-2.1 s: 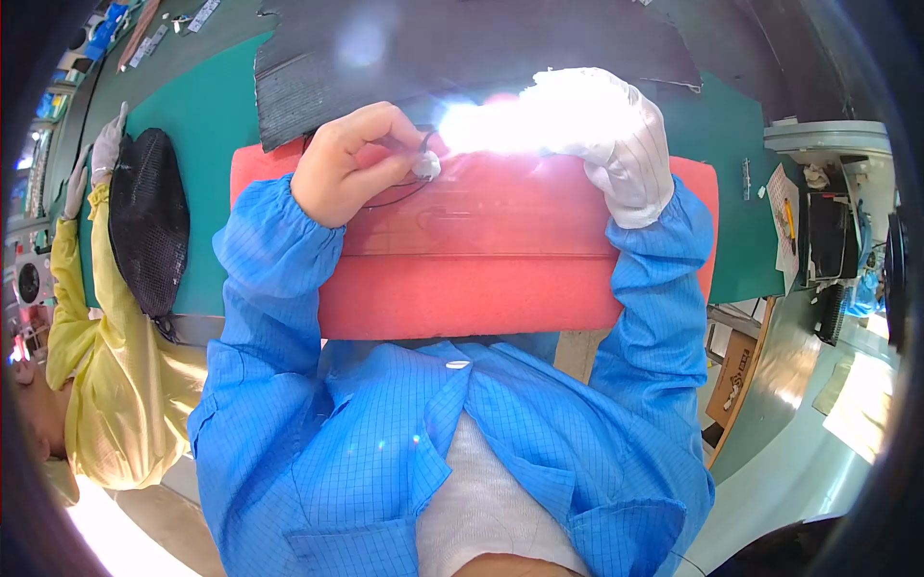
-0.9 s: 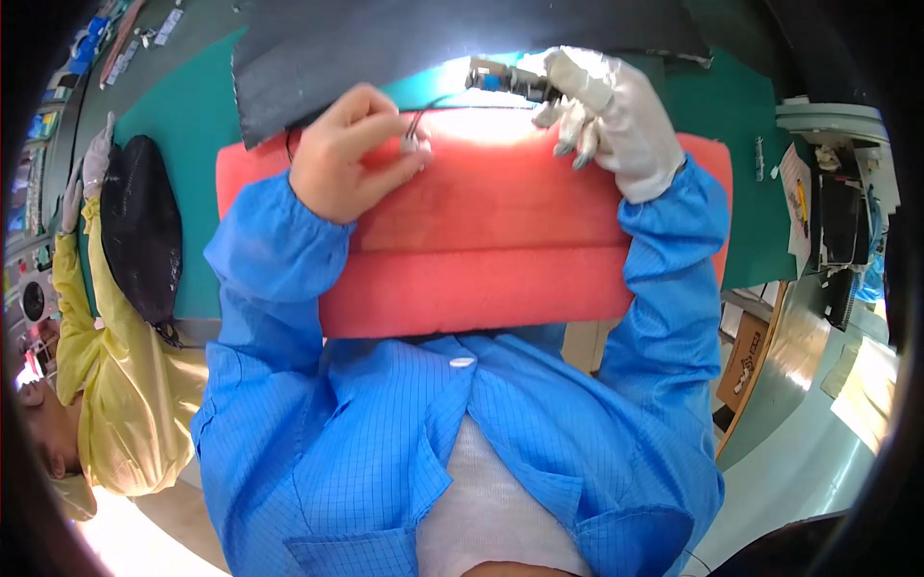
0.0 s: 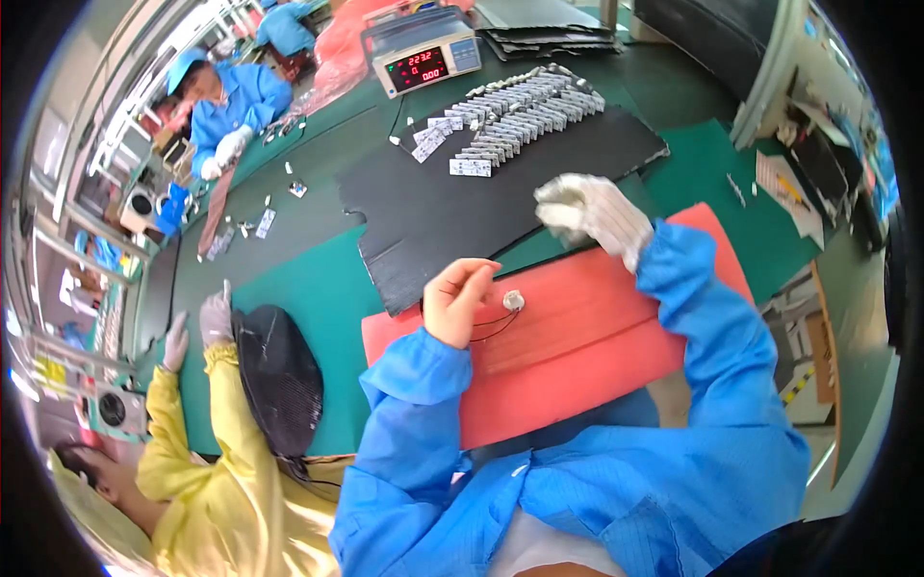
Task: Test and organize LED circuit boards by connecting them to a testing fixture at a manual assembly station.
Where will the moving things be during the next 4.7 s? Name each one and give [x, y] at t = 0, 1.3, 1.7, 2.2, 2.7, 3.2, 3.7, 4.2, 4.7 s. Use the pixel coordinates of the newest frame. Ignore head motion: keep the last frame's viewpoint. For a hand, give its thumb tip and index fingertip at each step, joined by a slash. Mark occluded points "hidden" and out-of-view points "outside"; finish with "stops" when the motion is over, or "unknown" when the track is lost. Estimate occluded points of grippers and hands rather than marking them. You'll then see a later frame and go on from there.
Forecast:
bunch of LED circuit boards: [478, 159] [527, 188] [566, 239] [565, 243] [586, 266] [602, 267] [618, 265] [600, 263] [574, 239]
LED circuit board with wire lead: hidden hidden hidden [539, 216] [575, 253] [558, 249] [566, 244] [560, 238] hidden
left hand: [482, 267]/[493, 266] [479, 277]/[479, 261] [523, 252]/[525, 238] [506, 273]/[507, 260] [512, 292]/[509, 282] [513, 291]/[509, 280] [510, 289]/[512, 278] [514, 294]/[509, 280] [389, 219]/[386, 211]
right hand: [545, 214]/[546, 201] [530, 179]/[503, 163] [576, 184]/[537, 226] [567, 198]/[545, 235] [598, 266]/[579, 237] [586, 220]/[584, 246] [608, 214]/[590, 210] [581, 210]/[580, 242] [588, 201]/[551, 205]

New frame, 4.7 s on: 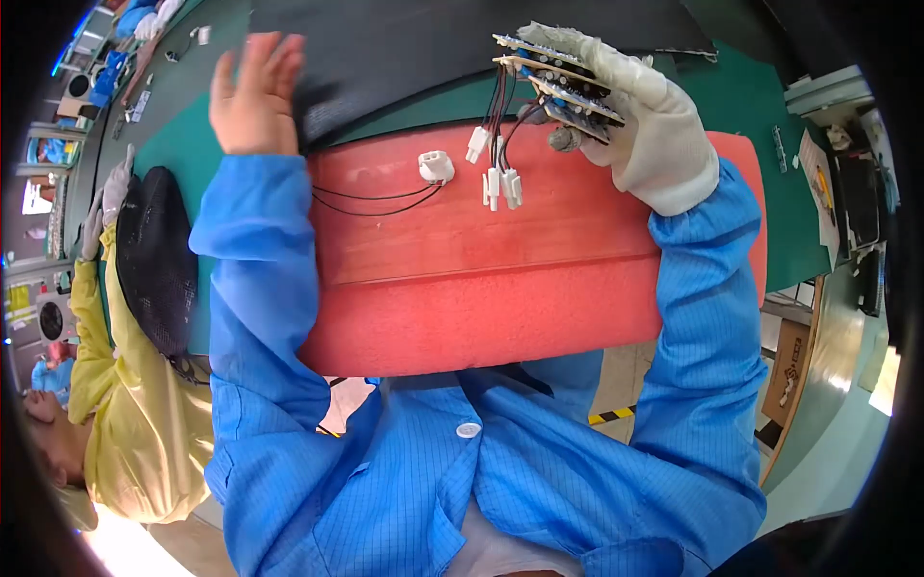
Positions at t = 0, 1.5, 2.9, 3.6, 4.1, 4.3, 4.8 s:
bunch of LED circuit boards: [563, 85] [621, 170] [575, 91] [557, 131] [592, 171] [584, 167] [617, 190]
LED circuit board with wire lead: hidden [530, 114] [431, 50] hidden hidden hidden hidden
LED circuit board with wire lead: hidden hidden hidden [518, 106] [518, 69] [512, 60] [522, 64]
left hand: [272, 36]/[280, 27] [436, 139]/[433, 124] [341, 72]/[356, 80] [441, 138]/[458, 124] [470, 197]/[489, 159] [486, 172]/[494, 137] [431, 117]/[440, 104]
right hand: [603, 39]/[535, 33] [592, 125]/[548, 80] [596, 50]/[547, 34] [541, 80]/[518, 92] [568, 52]/[533, 48] [564, 47]/[535, 47] [559, 89]/[528, 54]

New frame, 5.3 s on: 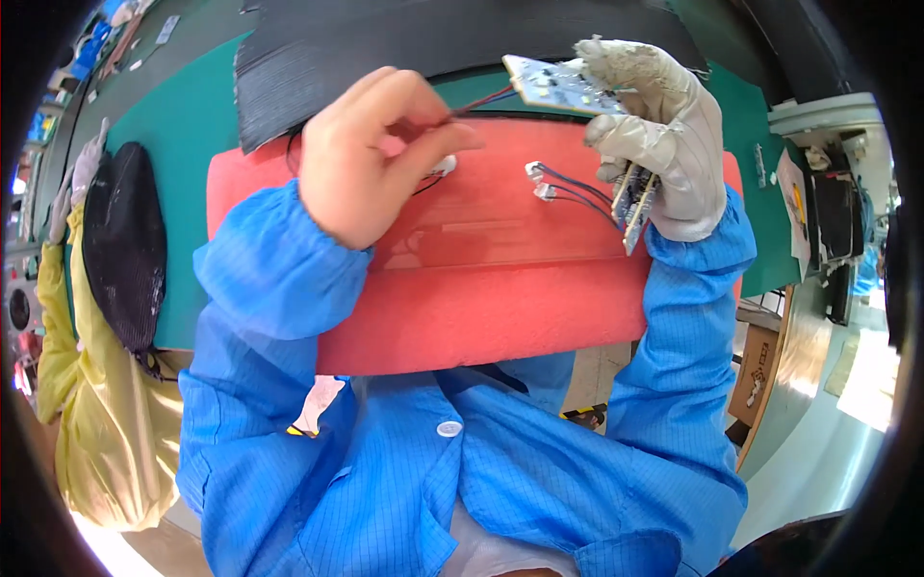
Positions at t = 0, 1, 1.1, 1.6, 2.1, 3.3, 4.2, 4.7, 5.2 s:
bunch of LED circuit boards: [635, 199] [643, 175] [633, 169] [636, 162] [571, 48] [650, 177] [644, 172] [635, 158] [538, 88]
LED circuit board with wire lead: [563, 88] [542, 103] [531, 98] [543, 74] hidden hidden hidden hidden hidden
LED circuit board with wire lead: hidden hidden hidden hidden hidden [549, 84] [545, 91] [498, 65] hidden
left hand: [459, 133]/[431, 126] [457, 138]/[435, 131] [447, 140]/[428, 132] [449, 147]/[433, 127] [235, 17]/[238, 13] [448, 140]/[433, 131] [445, 143]/[428, 120] [389, 81]/[392, 95] [458, 129]/[460, 112]
right hand: [608, 132]/[581, 55] [606, 90]/[572, 86] [595, 85]/[557, 76] [598, 67]/[576, 89] [611, 66]/[571, 34] [596, 131]/[573, 105] [588, 73]/[572, 120] [630, 50]/[574, 58] [589, 103]/[545, 62]

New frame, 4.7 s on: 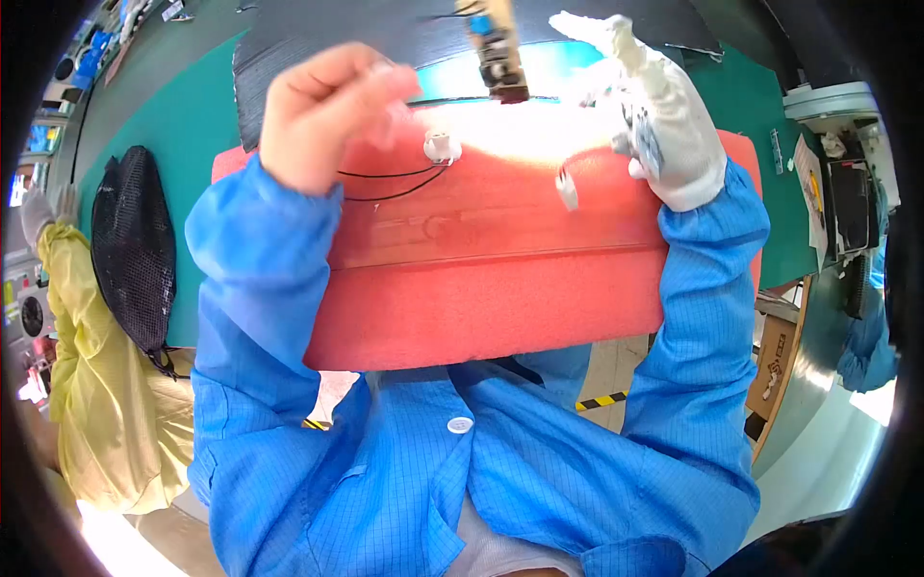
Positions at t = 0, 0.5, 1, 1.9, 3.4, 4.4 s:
bunch of LED circuit boards: [645, 140] [537, 68] [573, 70] [540, 87] hidden hidden
left hand: [381, 71]/[386, 85] [458, 116]/[459, 99] [431, 109]/[437, 93] [427, 129]/[428, 108] [369, 64]/[376, 62] [439, 166]/[440, 157]
right hand: [632, 25]/[576, 38] [592, 82]/[543, 42] [611, 83]/[581, 38] [582, 62]/[564, 75] [569, 83]/[555, 98] [501, 164]/[517, 179]

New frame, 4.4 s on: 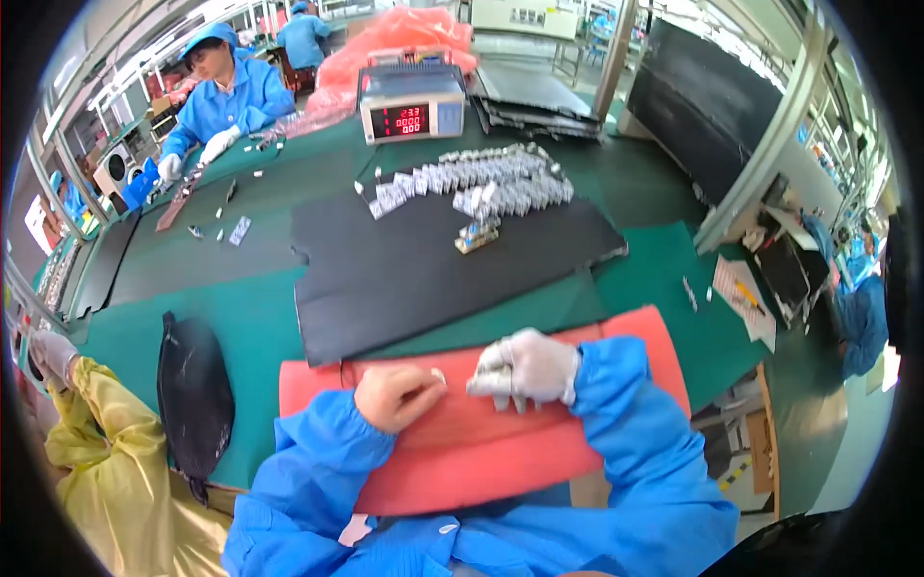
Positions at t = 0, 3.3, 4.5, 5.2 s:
pair of LED circuit boards: [476, 237] [476, 237] [476, 237] [468, 267]
left hand: [441, 388]/[441, 383] outside outside [427, 347]/[438, 321]
right hand: [476, 385]/[488, 391] [810, 338]/[815, 316] [536, 246]/[533, 220] [475, 284]/[473, 255]

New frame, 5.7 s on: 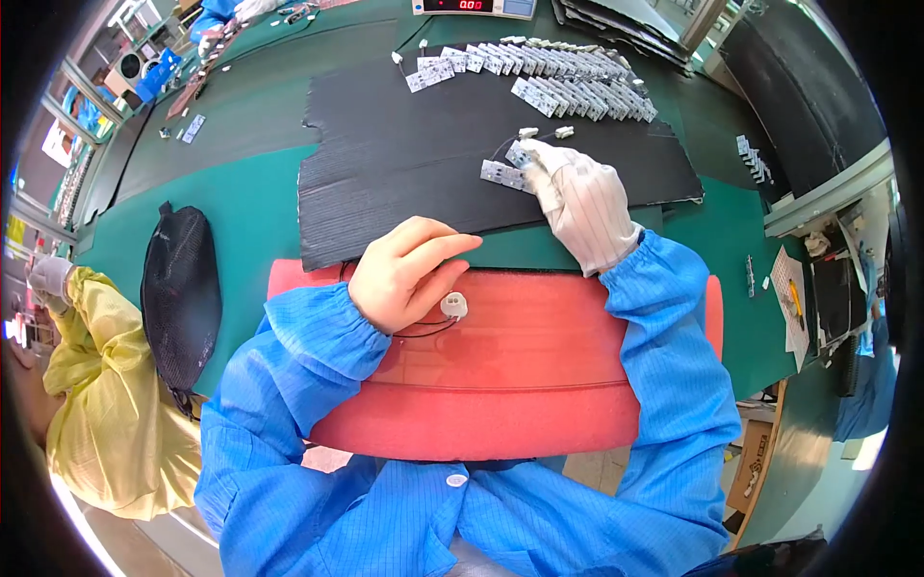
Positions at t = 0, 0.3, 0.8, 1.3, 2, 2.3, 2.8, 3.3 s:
pair of LED circuit boards: [510, 170] [502, 186] [525, 222] [586, 325] [610, 304] [613, 309] [613, 304] [569, 271]
LED circuit board with wire lead: hidden hidden [519, 191] [544, 267] [532, 257] [534, 253] [537, 244] [283, 80]
left hand: [455, 267]/[472, 240] [451, 243]/[463, 206] [453, 249]/[467, 245] [461, 302]/[451, 288] [459, 305]/[453, 286] [452, 302]/[453, 288] [460, 311]/[460, 285] [315, 154]/[318, 144]
right hand: [536, 170]/[533, 147] [529, 195]/[518, 174] [559, 199]/[509, 215] [571, 299]/[557, 265] [575, 233]/[572, 285] [585, 228]/[574, 288] [588, 221]/[600, 298] [595, 231]/[545, 220]

